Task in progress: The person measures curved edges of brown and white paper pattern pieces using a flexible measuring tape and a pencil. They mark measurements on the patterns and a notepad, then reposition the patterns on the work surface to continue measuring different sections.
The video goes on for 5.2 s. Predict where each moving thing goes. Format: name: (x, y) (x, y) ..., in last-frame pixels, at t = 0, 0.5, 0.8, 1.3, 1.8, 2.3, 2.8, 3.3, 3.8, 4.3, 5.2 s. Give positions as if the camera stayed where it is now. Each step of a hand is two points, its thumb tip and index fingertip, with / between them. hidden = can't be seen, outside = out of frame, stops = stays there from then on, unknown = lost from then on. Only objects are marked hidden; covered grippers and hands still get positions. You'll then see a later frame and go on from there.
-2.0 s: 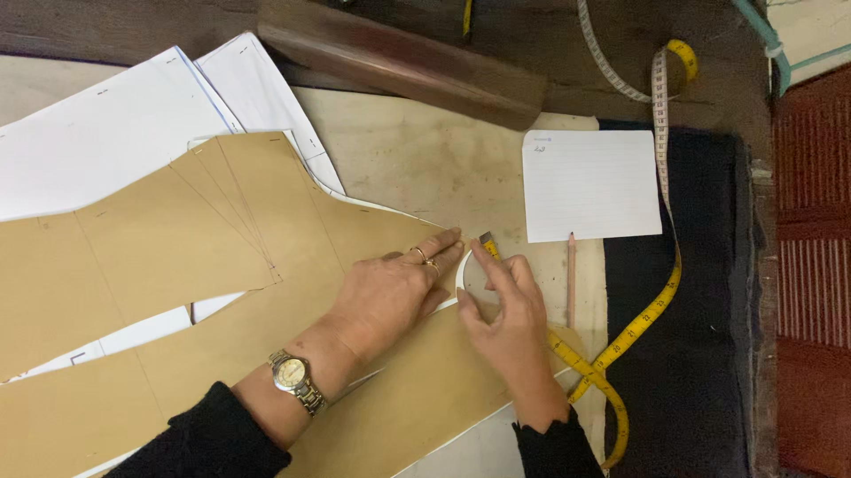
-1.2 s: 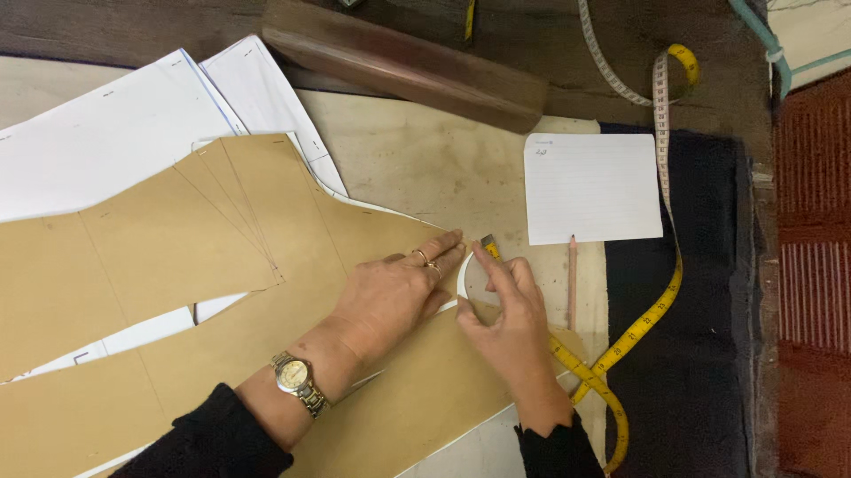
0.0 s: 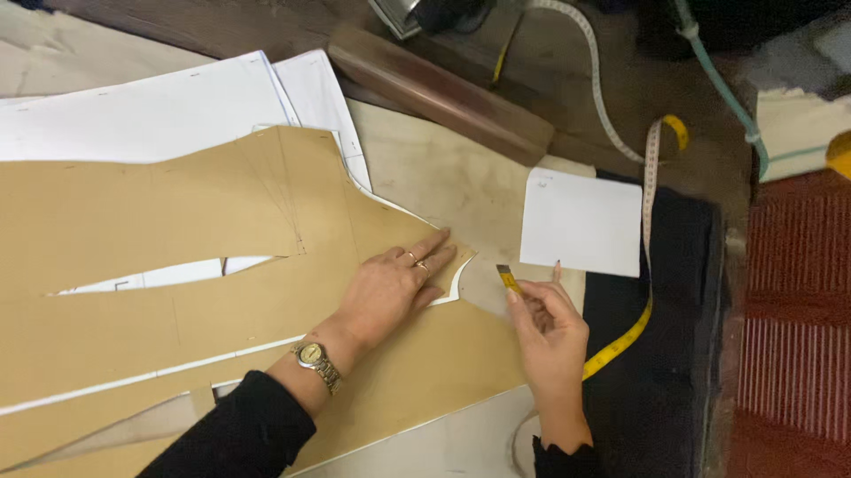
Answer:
yellow and white measuring tape: (622, 344) (654, 322) (649, 332) (637, 339) (633, 336) (628, 338) (625, 338) (624, 337) (626, 339) (593, 356) (588, 353)
left hand: (438, 292)/(449, 250) (436, 284)/(446, 253) (436, 288)/(448, 255) (436, 290)/(448, 256) (438, 289)/(451, 255) (437, 289)/(449, 256) (437, 288)/(451, 255) (436, 286)/(449, 254) (488, 303)/(482, 283) (452, 266)/(449, 263) (449, 266)/(442, 271)
right hand: (512, 295)/(513, 287) (560, 289)/(536, 279) (544, 301)/(531, 286) (550, 309)/(525, 295) (521, 307)/(512, 293) (510, 310)/(498, 301) (503, 314)/(501, 310) (496, 304)/(490, 299) (487, 294)/(483, 296) (478, 238)/(477, 242) (474, 242)/(483, 246)

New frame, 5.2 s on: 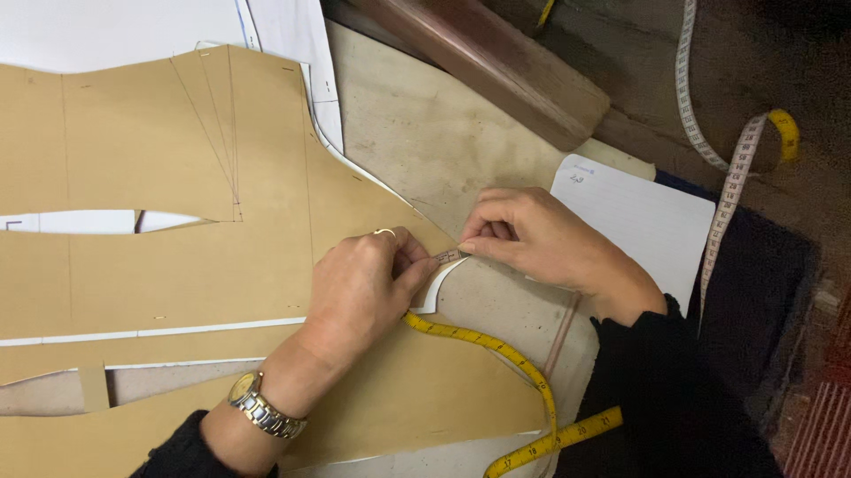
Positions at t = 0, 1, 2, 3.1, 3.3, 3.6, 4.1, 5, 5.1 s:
yellow and white measuring tape: (586, 428) (588, 430) (561, 439) (583, 426) (592, 421) (597, 418) (598, 416) stops
left hand: (426, 269)/(418, 273) (429, 270)/(421, 274) (421, 249)/(409, 261) (433, 246)/(423, 254) (438, 246)/(427, 252) (434, 253)/(423, 255) (433, 253)/(423, 257) (435, 256)/(429, 255) (437, 260)/(430, 256)
right hand: (464, 243)/(475, 251) (480, 225)/(470, 236) (481, 294)/(455, 291) (506, 218)/(490, 216) (488, 220)/(475, 222) (477, 225)/(477, 232) (476, 225)/(478, 234) (478, 226)/(477, 236) (479, 227)/(478, 242)

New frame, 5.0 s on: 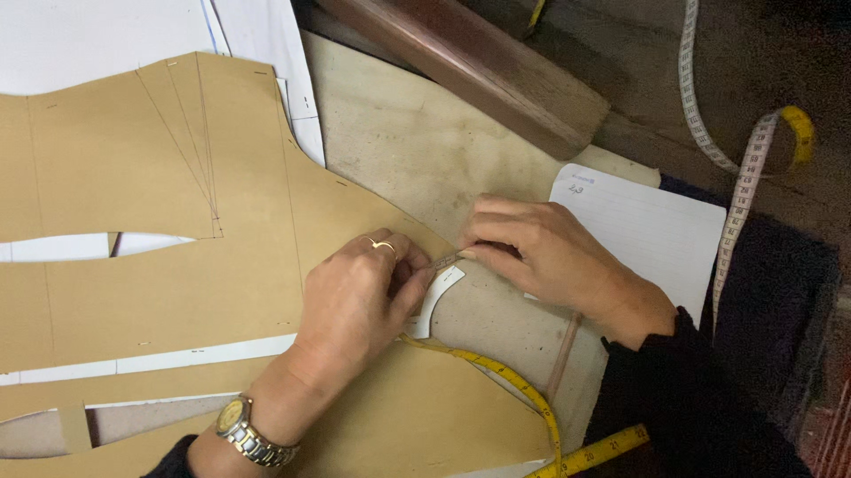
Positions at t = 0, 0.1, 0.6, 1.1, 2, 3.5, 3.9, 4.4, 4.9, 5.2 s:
left hand: (424, 277)/(418, 275) (427, 281)/(419, 276) (431, 286)/(422, 282) (428, 283)/(419, 285) (426, 285)/(422, 286) (414, 295)/(402, 300) stops
right hand: (468, 244)/(467, 255) (469, 245)/(468, 261) (471, 248)/(466, 263) (476, 252)/(462, 259) (475, 257)/(464, 263) (448, 268)/(463, 270) (453, 263)/(469, 271) (454, 266)/(470, 269) (457, 265)/(474, 271) (454, 271)/(470, 272)

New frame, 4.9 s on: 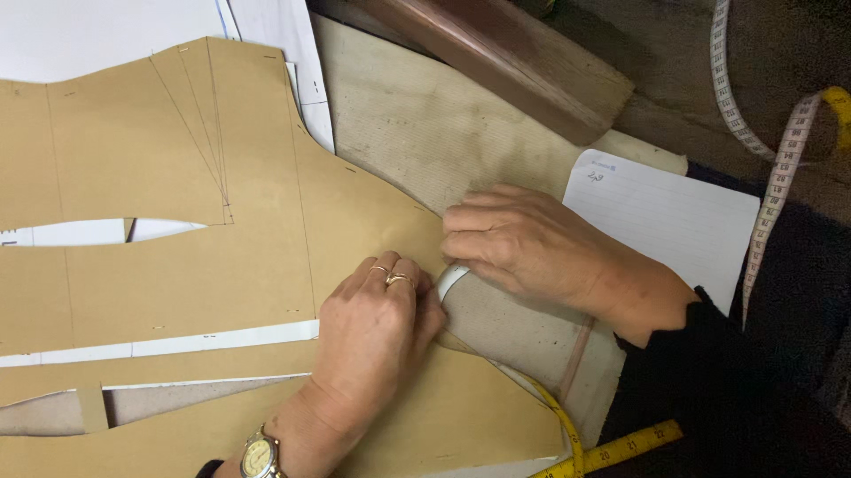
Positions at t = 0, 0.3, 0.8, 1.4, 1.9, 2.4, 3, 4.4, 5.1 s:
left hand: (421, 290)/(415, 295) (419, 287)/(413, 294) (426, 290)/(417, 295) (428, 286)/(418, 287) (427, 286)/(417, 287) (425, 285)/(416, 290) (425, 285)/(412, 292) (418, 312)/(407, 318) (420, 316)/(406, 318)
right hand: (467, 253)/(483, 259) (464, 260)/(480, 261) (464, 254)/(478, 261) (460, 255)/(481, 261) (459, 258)/(478, 260) (458, 251)/(472, 260) (449, 274)/(466, 275) (439, 272)/(464, 275) (440, 275)/(464, 274)

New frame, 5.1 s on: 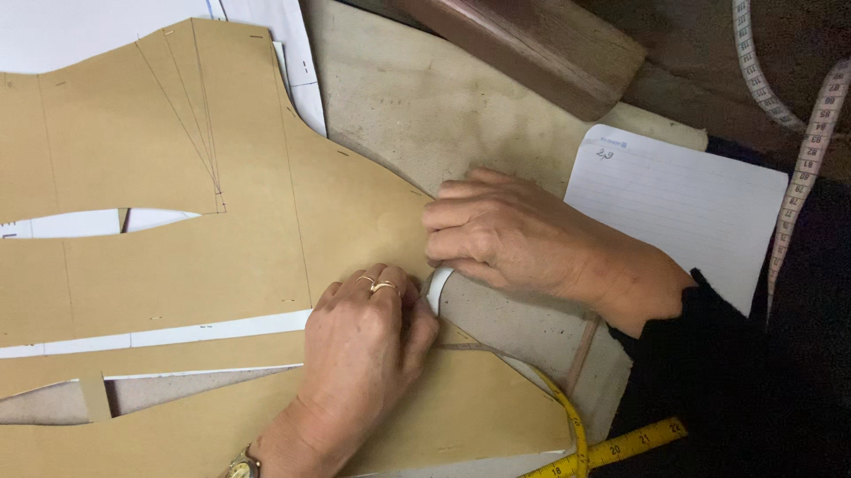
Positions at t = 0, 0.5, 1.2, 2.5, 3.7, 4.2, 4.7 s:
yellow and white measuring tape: (634, 443) (649, 445) (646, 444) (645, 466) outside (643, 473) (645, 470)
left hand: (420, 304)/(405, 306) (420, 305)/(405, 300) (434, 270)/(421, 281) (427, 276)/(420, 280) (420, 264)/(413, 266) (428, 268)/(419, 268) (426, 275)/(418, 277)
right hand: (439, 262)/(463, 260) (470, 241)/(476, 234) (468, 244)/(474, 248) (466, 254)/(478, 255) (453, 242)/(454, 239) (458, 232)/(463, 236) (462, 232)/(468, 244)

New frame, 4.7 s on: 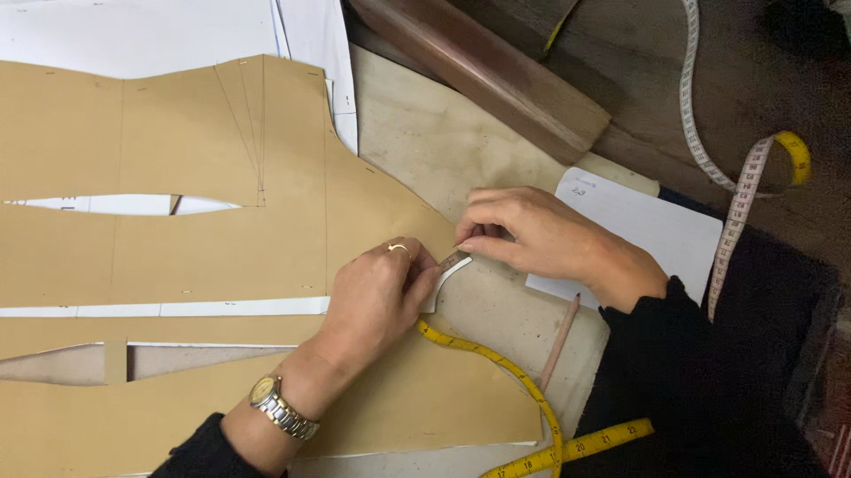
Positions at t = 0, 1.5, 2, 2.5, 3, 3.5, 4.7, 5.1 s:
left hand: (432, 274)/(424, 277) (437, 274)/(429, 276) (438, 273)/(431, 273) (437, 279)/(429, 282) (438, 284)/(430, 285) (440, 286)/(432, 286) (436, 284)/(431, 288) (433, 295)/(425, 296)
right hand: (466, 238)/(470, 248) (474, 230)/(487, 247) (475, 243)/(480, 250) (471, 248)/(475, 255) (474, 250)/(464, 254) (474, 252)/(465, 255) (453, 275)/(451, 274) (451, 270)/(456, 275)

